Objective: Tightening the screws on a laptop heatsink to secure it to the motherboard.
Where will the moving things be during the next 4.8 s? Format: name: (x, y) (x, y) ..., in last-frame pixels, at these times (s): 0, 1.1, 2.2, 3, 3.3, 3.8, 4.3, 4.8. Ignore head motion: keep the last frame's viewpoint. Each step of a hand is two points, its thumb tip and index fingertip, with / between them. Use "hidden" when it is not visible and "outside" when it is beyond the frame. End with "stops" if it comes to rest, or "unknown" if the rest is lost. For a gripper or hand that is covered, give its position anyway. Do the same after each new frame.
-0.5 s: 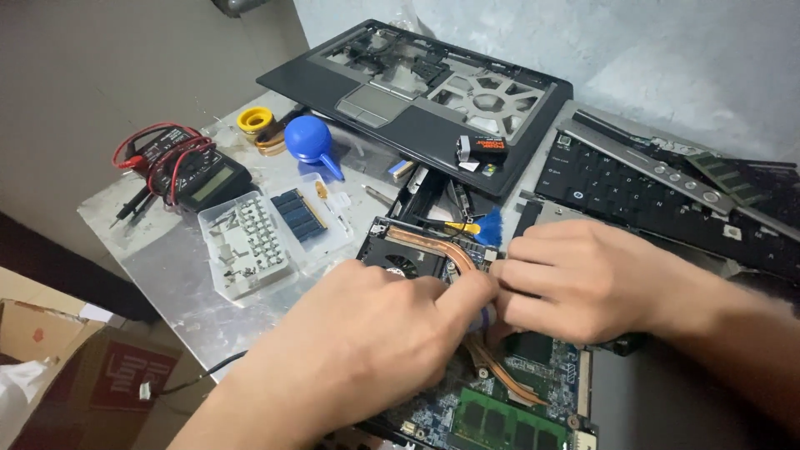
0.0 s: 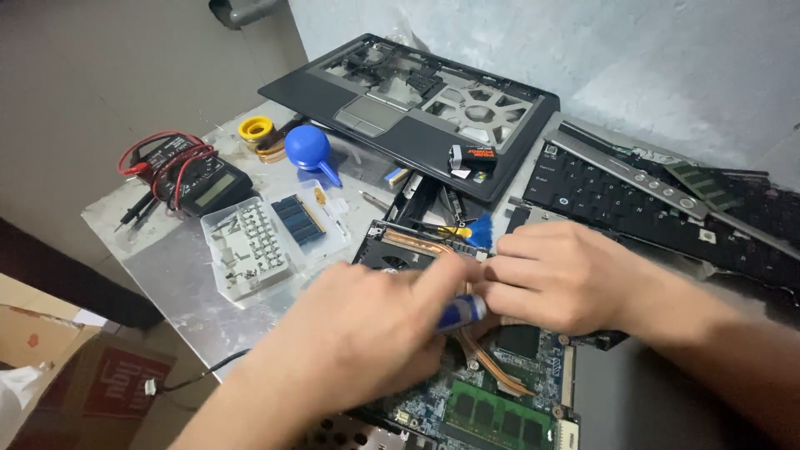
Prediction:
blue and white screwdriver: (455, 312) (380, 291) (415, 326) (404, 350) (397, 371) (398, 368) (282, 150) (441, 196)
left hand: (442, 331)/(459, 274) (375, 324)/(422, 259) (377, 358)/(422, 311) (363, 371)/(452, 331) (366, 397)/(428, 355) (375, 396)/(434, 351) (389, 242)/outside (467, 244)/(485, 124)
right hand: (480, 293)/(511, 296) (486, 330)/(457, 292) (475, 332)/(468, 326) (464, 336)/(445, 305) (454, 339)/(462, 286) (452, 337)/(467, 281) (441, 333)/(452, 270) (443, 330)/(441, 267)

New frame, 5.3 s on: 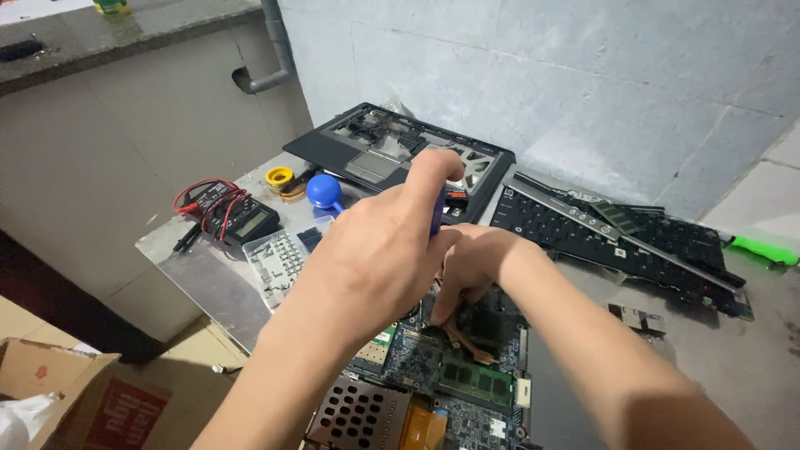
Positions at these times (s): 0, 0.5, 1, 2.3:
blue and white screwdriver: (436, 217) (419, 207) (437, 212) hidden
left hand: (451, 236)/(449, 182) (439, 224)/(426, 172) (454, 232)/(449, 178) unknown
right hand: (432, 320)/(438, 288) (431, 321)/(448, 285) (434, 320)/(446, 290) (430, 323)/(456, 295)

